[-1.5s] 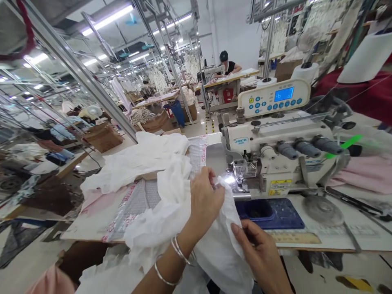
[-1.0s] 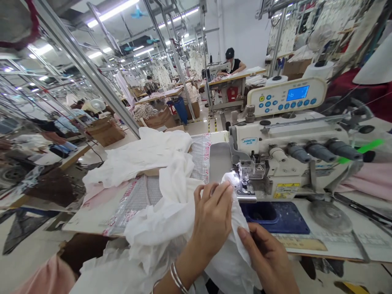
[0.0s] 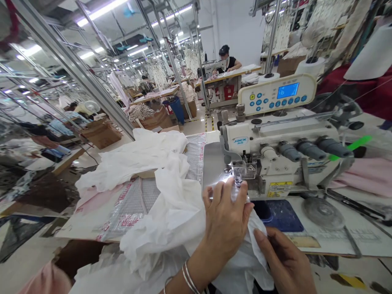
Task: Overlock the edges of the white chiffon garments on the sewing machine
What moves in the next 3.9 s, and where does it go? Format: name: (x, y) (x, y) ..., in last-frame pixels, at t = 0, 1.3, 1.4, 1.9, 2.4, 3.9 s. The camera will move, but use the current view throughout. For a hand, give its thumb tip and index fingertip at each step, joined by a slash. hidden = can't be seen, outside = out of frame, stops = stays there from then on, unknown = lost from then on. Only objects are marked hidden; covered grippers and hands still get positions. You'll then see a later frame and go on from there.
white chiffon garment: (184, 219) (185, 217) (184, 217) (186, 218) (183, 213) (184, 211)
left hand: (247, 202)/(247, 185) (236, 199)/(238, 186) (235, 198)/(239, 185) (234, 204)/(238, 195) (227, 191)/(234, 185) (228, 201)/(239, 193)
right hand: (255, 235)/(253, 238) (248, 231)/(245, 239) (247, 230)/(245, 237) (246, 231)/(243, 232) (243, 223)/(240, 227) (243, 218)/(240, 219)

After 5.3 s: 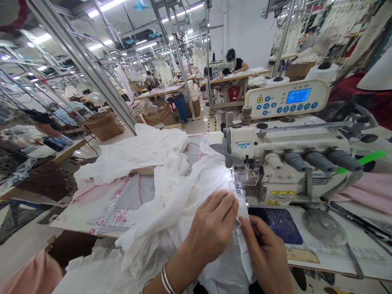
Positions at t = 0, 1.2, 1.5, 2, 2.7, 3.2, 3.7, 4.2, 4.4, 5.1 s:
white chiffon garment: (181, 211) (180, 208) (181, 207) (179, 208) (180, 206) (192, 211) (193, 211) (183, 204) (182, 204) (179, 205)
left hand: (231, 209)/(241, 202) (226, 208)/(240, 203) (227, 208)/(238, 202) (220, 204)/(235, 198) (229, 207)/(240, 206) (182, 206)/(180, 197) (183, 161)/(192, 150) (226, 187)/(228, 193) (224, 183)/(226, 187) (231, 199)/(241, 198)
right hand: (241, 223)/(236, 223) (239, 223)/(235, 235) (239, 223)/(235, 235) (241, 222)/(235, 232) (240, 223)/(237, 230) (226, 249)/(217, 245) (249, 258)/(246, 248) (239, 227)/(240, 244) (239, 226)/(243, 248) (237, 224)/(237, 242)

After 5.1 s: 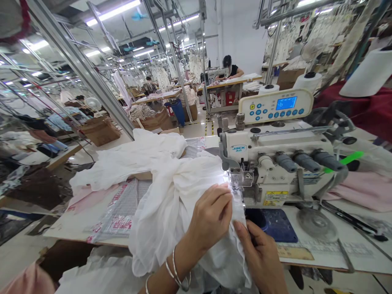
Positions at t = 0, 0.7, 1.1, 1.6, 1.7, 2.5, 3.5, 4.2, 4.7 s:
white chiffon garment: (179, 208) (179, 203) (177, 210) (177, 206) (177, 206) (178, 208) (180, 206) (183, 213) (186, 215)
left hand: (229, 201)/(238, 199) (231, 205)/(238, 207) (233, 205)/(239, 202) (231, 205)/(237, 204) (232, 206)/(237, 208) (228, 205)/(238, 199) (214, 185)/(219, 181) (221, 178)/(218, 185) (219, 179)/(220, 185)

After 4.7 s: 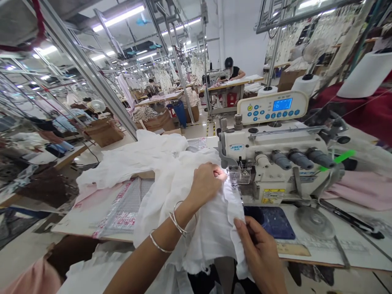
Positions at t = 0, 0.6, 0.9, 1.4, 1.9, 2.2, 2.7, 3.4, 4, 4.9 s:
white chiffon garment: (187, 211) (183, 202) (181, 200) (179, 199) (181, 200) (180, 199) (180, 198) (177, 198) (172, 192) (165, 207)
left hand: (219, 177)/(220, 182) (230, 208)/(238, 200) (230, 201)/(236, 196) (227, 194)/(234, 192) (232, 213)/(239, 208) (226, 205)/(237, 200) (230, 207)/(238, 201) (227, 206)/(238, 197) (213, 167)/(228, 168) (184, 189)/(183, 183)
right hand: (237, 222)/(234, 233) (236, 219)/(236, 232) (236, 218)/(233, 228) (237, 217)/(235, 228) (239, 232)/(239, 251) (239, 224)/(235, 237) (240, 220)/(239, 234) (227, 222)/(221, 225) (223, 245)/(223, 246) (187, 214)/(188, 214)

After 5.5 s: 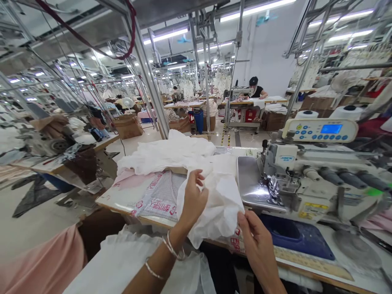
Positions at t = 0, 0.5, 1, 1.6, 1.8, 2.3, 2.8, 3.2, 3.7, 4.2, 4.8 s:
white chiffon garment: (214, 198) (217, 207) (245, 226) (239, 219) (237, 217) (243, 213) (244, 209) (233, 209) (241, 212) (236, 206) (239, 198)
left hand: (207, 193)/(208, 175) (202, 167)/(208, 164) (258, 190)/(264, 192) (248, 170)/(252, 175) (239, 158)/(244, 155) (259, 188)/(269, 185) (264, 184)/(263, 187) (275, 213)/(280, 202) (253, 183)/(264, 183) (271, 201)/(280, 200) (268, 194)/(281, 196)
right hand: (238, 214)/(238, 227) (244, 233)/(232, 230) (294, 270)/(289, 278) (273, 214)/(266, 197) (273, 213)/(264, 197) (284, 211)/(269, 199) (288, 212)/(276, 201) (283, 228)/(278, 221) (280, 227)/(273, 235) (279, 232)/(272, 238) (280, 223)/(275, 233)

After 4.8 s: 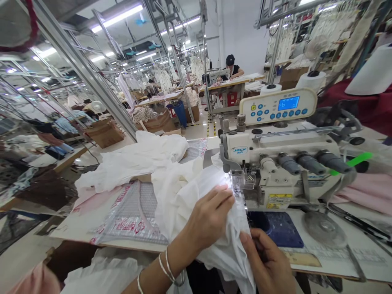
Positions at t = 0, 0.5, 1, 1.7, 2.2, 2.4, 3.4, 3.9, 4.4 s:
white chiffon garment: (195, 212) (201, 217) (200, 219) (192, 215) (193, 212) (193, 210) (191, 206) (198, 217) (196, 235)
left hand: (225, 202)/(240, 201) (186, 206)/(189, 206) (175, 165)/(186, 152) (233, 199)/(240, 199) (231, 197)/(238, 198) (230, 197)/(237, 197) (231, 200)/(237, 203) (198, 207)/(198, 202) (188, 159)/(194, 159)

